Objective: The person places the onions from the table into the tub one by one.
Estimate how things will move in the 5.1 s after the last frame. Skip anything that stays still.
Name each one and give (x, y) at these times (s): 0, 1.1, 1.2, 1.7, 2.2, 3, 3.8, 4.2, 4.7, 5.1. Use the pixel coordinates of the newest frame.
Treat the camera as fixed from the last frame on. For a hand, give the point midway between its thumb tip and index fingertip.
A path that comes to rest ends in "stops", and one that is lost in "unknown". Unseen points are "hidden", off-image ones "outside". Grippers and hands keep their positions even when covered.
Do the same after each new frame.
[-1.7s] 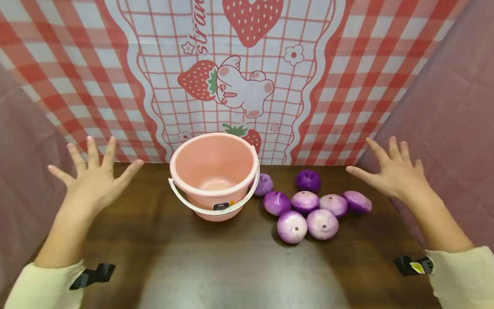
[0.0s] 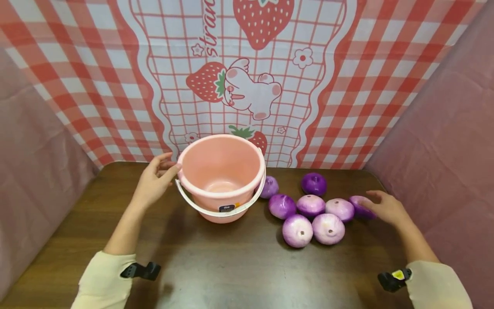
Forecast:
purple onion: (362, 206) (369, 203) (371, 202) (375, 194) (373, 187) (363, 176) (345, 162) (337, 159) (329, 157) (324, 155)
right hand: (366, 195) (374, 195) (376, 194) (383, 186) (381, 179) (372, 168) (353, 153) (345, 150) (337, 149) (331, 145)

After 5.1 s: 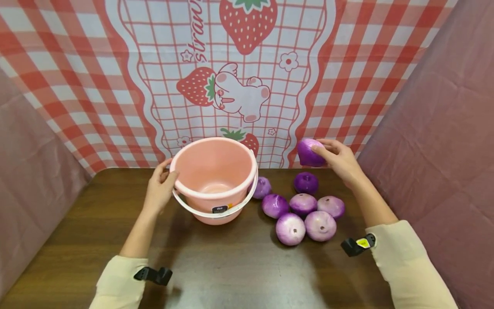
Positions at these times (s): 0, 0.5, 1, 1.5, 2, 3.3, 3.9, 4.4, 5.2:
purple onion: (311, 153) (302, 152) (293, 150) (281, 149) (267, 148) (239, 150) (228, 152) (221, 154) (209, 158)
right hand: (318, 144) (308, 144) (298, 141) (288, 140) (273, 140) (246, 142) (235, 144) (227, 146) (213, 152)

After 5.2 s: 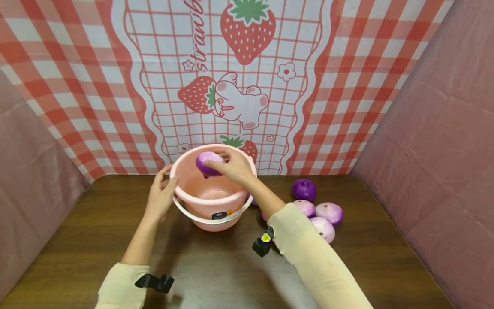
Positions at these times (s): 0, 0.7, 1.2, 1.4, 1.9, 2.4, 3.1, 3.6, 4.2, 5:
purple onion: (210, 163) (209, 196) stops
right hand: (213, 157) (210, 162) (216, 159) (219, 157) (231, 151) (249, 149) (272, 151) (287, 155) (306, 166) (321, 182)

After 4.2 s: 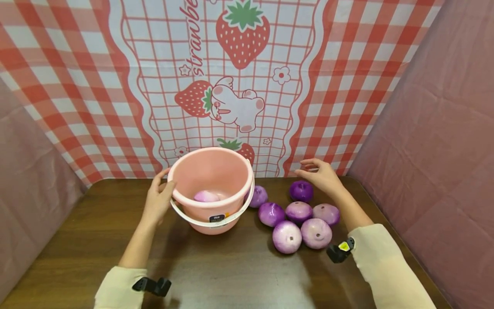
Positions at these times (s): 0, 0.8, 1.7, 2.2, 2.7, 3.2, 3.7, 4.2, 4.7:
pale purple onion: (326, 215) (326, 215) (326, 215) (326, 215) (326, 214) (328, 214) (330, 211) (332, 207) (331, 202)
right hand: (302, 168) (318, 183) (328, 196) (328, 202) (327, 206) (329, 205) (332, 201) (334, 196) (334, 191)

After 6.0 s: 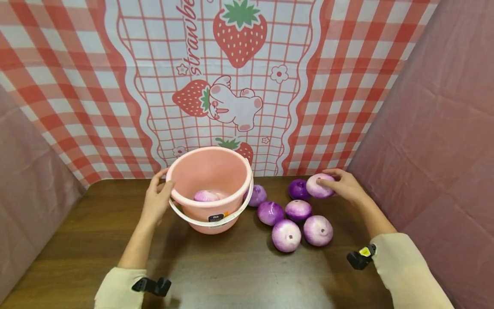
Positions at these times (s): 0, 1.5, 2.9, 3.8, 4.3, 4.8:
pale purple onion: (320, 185) (309, 175) (291, 166) (272, 162) (262, 161) (253, 160)
right hand: (324, 176) (313, 166) (294, 157) (276, 153) (266, 152) (256, 150)

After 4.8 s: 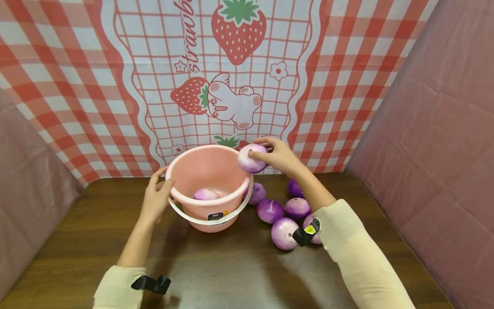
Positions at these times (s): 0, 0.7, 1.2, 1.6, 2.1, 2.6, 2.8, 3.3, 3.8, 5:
pale purple onion: (252, 158) (240, 158) (233, 160) (228, 163) (221, 167) (214, 171) (212, 172) (207, 176) (203, 193) (203, 193)
right hand: (255, 149) (242, 148) (236, 151) (230, 154) (224, 157) (216, 161) (214, 162) (210, 166) (206, 168) (216, 161)

